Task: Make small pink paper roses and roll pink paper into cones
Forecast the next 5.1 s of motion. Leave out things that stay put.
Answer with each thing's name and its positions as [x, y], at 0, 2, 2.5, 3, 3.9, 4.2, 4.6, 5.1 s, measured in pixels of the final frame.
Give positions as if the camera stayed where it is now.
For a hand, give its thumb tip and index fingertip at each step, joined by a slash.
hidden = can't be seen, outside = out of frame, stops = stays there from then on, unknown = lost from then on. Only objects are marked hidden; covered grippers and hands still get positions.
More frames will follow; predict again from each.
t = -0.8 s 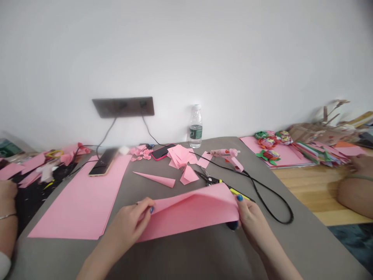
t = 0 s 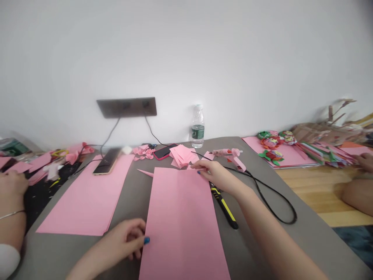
pink paper sheet: [182, 224] hidden hidden [158, 204] [149, 226] [161, 221] [179, 198] [188, 205]
right hand: [203, 172]/[191, 169] [195, 195]/[193, 192] [195, 198]/[192, 190] [194, 192]/[202, 201] [187, 212]/[190, 217] [201, 194]/[199, 200] [212, 181]/[205, 180] [226, 191]/[223, 195]

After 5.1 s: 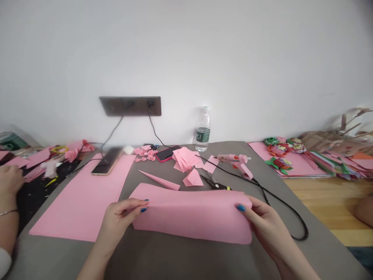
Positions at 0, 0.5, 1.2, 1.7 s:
pink paper sheet: [192, 214] [214, 214] [272, 264] [179, 244]
left hand: [145, 204]/[146, 203] [147, 213]/[154, 213] [161, 234]/[176, 235] [125, 230]/[129, 230]
right hand: [235, 201]/[230, 205] [263, 193]/[277, 177] [184, 226]/[180, 244] [218, 218]/[224, 232]

